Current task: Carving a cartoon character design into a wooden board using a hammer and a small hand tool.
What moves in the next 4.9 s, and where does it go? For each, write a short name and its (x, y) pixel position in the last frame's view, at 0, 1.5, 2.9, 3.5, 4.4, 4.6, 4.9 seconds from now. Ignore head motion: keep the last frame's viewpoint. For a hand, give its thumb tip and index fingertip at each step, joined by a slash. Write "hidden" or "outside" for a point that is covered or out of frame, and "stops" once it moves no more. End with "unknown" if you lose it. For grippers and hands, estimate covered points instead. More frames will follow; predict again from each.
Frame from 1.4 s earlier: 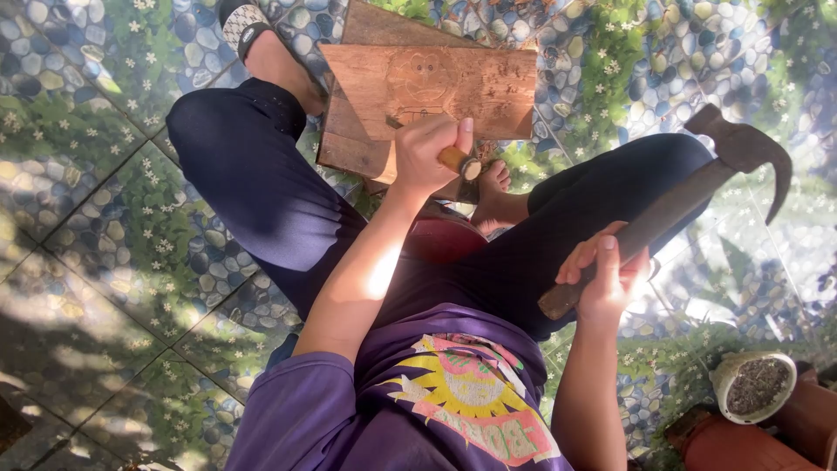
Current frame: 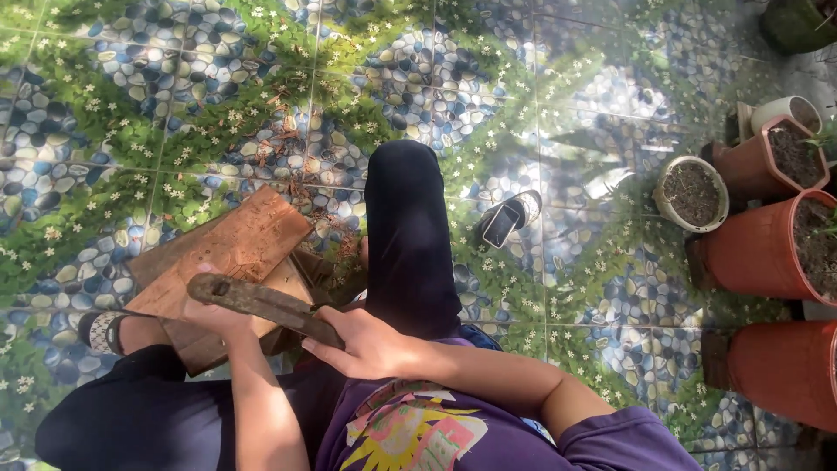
left hand: (197, 284)/(205, 309) (202, 265)/(226, 293) (200, 265)/(227, 294) (211, 266)/(222, 292) (205, 262)/(215, 307) (206, 261)/(218, 302) (209, 262)/(220, 299)

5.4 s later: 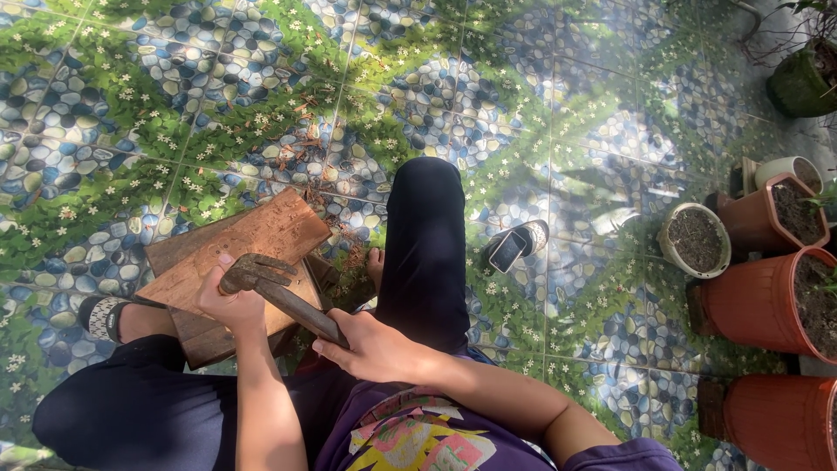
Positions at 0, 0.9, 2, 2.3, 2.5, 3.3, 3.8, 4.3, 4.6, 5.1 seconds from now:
claw hammer with dark wooden handle: (284, 300) (296, 301) (295, 300) (312, 295) (342, 286) (385, 210) stops
small chisel with orange wooden handle: hidden (231, 287) (231, 286) (238, 283) (250, 275) (281, 273) (268, 277) (260, 281) (248, 292) (251, 289)
left hand: (227, 258)/(228, 301) (231, 258)/(234, 298) (232, 258)/(239, 295) (242, 255)/(252, 288) (257, 250)/(263, 279) (299, 262)/(290, 270) (278, 249)/(282, 276) (272, 256)/(269, 283) (251, 262)/(263, 288) (259, 258)/(263, 290)
right hand: (316, 345)/(332, 342) (316, 344)/(332, 351) (313, 344)/(331, 350) (325, 337)/(344, 344) (339, 319)/(361, 329) (383, 247)/(385, 261) stops

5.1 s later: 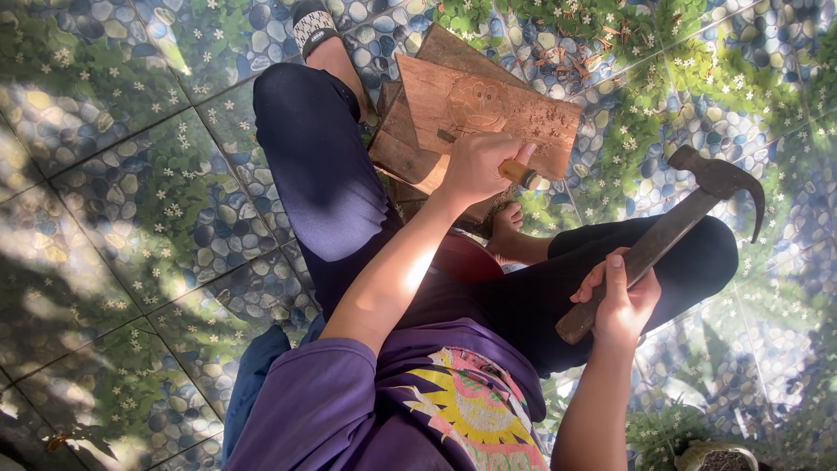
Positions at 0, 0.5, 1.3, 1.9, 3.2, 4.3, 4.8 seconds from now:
claw hammer with dark wooden handle: (666, 234) (665, 236) (662, 237) (578, 234) (567, 207) (623, 218) (625, 203)
small chisel with orange wooden handle: (492, 158) (492, 159) (495, 154) (491, 133) stops
left hand: (530, 145)/(497, 169) (527, 143)/(503, 167) (526, 135)/(503, 161) (508, 125)/(499, 144) (516, 138)/(507, 134) stops
right hand: (618, 256)/(603, 261) (618, 257)/(604, 262) (617, 258)/(602, 261) (545, 258)/(533, 290) (540, 233)/(522, 243) (582, 226)/(546, 249) (594, 231)/(569, 232)

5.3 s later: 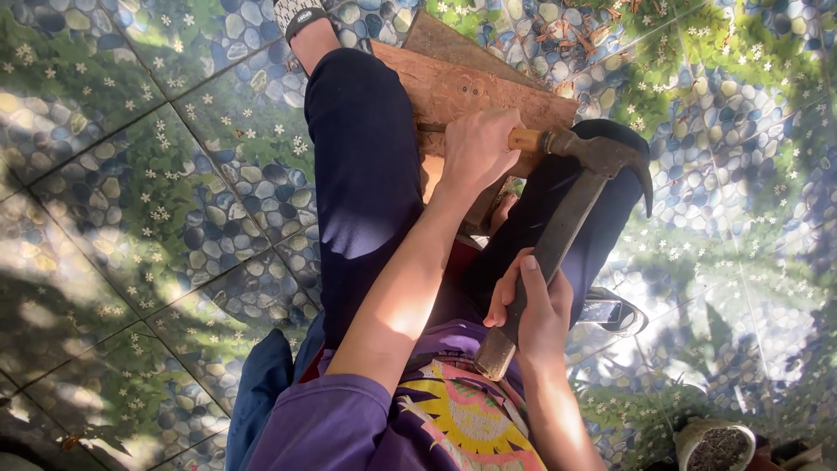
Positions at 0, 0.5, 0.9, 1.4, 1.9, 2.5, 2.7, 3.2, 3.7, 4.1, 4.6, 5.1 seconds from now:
claw hammer with dark wooden handle: (560, 233) (567, 238) (610, 244) (561, 237) (673, 199) (681, 220) (660, 202) (685, 220) (684, 212) (677, 204) (677, 199) (662, 220)
small chisel with orange wooden handle: (487, 135) (485, 134) (485, 135) (472, 133) (476, 140) (451, 119) (434, 118) (427, 115) (461, 128) (481, 155) (490, 162) (492, 161)
reddish carved wooden board: (469, 105) (469, 105) (469, 105) (469, 105) (469, 105) (469, 105) (469, 105) (468, 119) (471, 125) (461, 122) stops
left hand: (511, 154)/(505, 139) (511, 151)/(505, 140) (505, 150)/(498, 140) (498, 142)/(496, 139) (524, 125)/(489, 148) (463, 82)/(443, 131) (449, 68)/(441, 127) (475, 153)/(469, 74) (506, 145)/(501, 113) (511, 162)/(495, 158) (542, 165)/(508, 167) (540, 166)/(504, 165)
right hand: (529, 260)/(512, 267) (539, 265)/(521, 277) (573, 271)/(548, 275) (539, 258)/(516, 266) (636, 209)/(600, 240) (639, 222)/(609, 241) (621, 206)/(594, 224) (641, 228)/(621, 227) (643, 219)/(625, 220) (642, 216)/(625, 217) (644, 213)/(625, 214) (634, 232)/(611, 236)

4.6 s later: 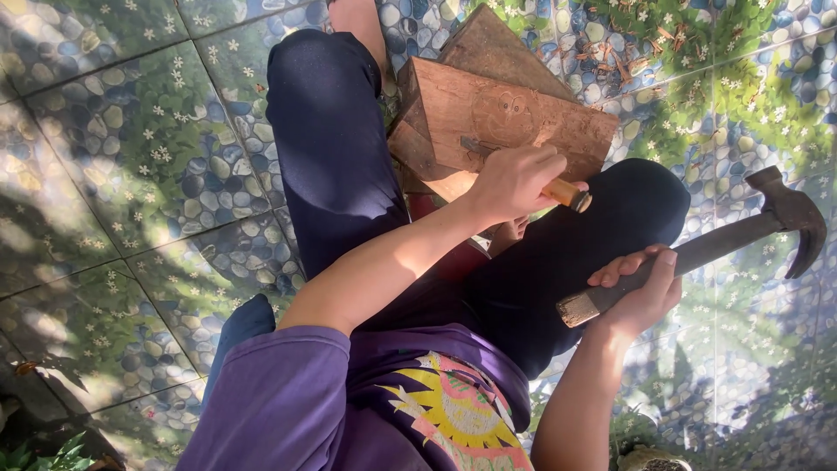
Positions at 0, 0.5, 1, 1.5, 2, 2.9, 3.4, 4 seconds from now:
claw hammer with dark wooden handle: (704, 249) (689, 267) (646, 304) (578, 268) (569, 273) (576, 272) (549, 263) (580, 276)
small chisel with orange wooden handle: (528, 174) (528, 172) (530, 165) (510, 161) (498, 152) (487, 139) (482, 140) (473, 138)
reddish carved wooden board: (507, 127) (507, 127) (507, 127) (507, 127) (487, 115) (479, 108) stops
left hand: (580, 188)/(545, 183) (575, 187)/(540, 179) (552, 179)/(543, 173) (528, 172)/(522, 170) (515, 168)/(511, 164) (509, 155)/(504, 150) (508, 158)/(498, 154) (486, 146)/(479, 154)
right hand: (669, 255)/(649, 252) (658, 273)/(634, 272) (622, 319)/(595, 312) (555, 293)/(531, 297) (542, 285)/(520, 288) (556, 286)/(534, 285) (525, 279)/(503, 284) (533, 278)/(508, 308)

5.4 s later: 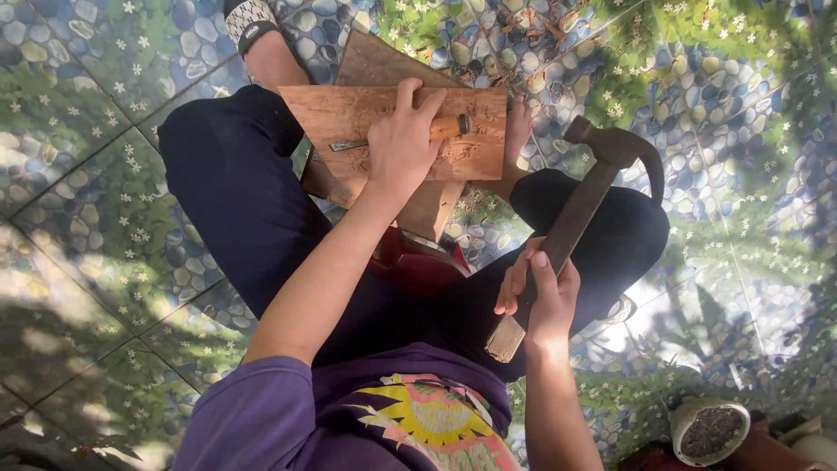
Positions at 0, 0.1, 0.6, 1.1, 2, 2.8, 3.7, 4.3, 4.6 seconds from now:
claw hammer with dark wooden handle: (572, 225) (562, 228) (516, 240) (531, 241) (525, 262) (562, 271) (642, 298) (635, 283) (622, 286)
small chisel with orange wooden handle: (404, 135) (402, 135) (434, 163) (405, 167) (411, 162) (406, 129) stops
left hand: (431, 131)/(438, 96) (424, 133)/(437, 96) (465, 177)/(464, 154) (447, 154)/(417, 173) (448, 163)/(419, 167) (445, 129)/(421, 138) stops
right hand: (534, 251)/(524, 261) (530, 253)/(519, 261) (497, 268)/(480, 271) (510, 275)/(493, 276) (502, 290)/(487, 292) (537, 299)/(521, 300) (616, 313)/(590, 311) (607, 304)/(581, 301) (597, 304)/(573, 299)

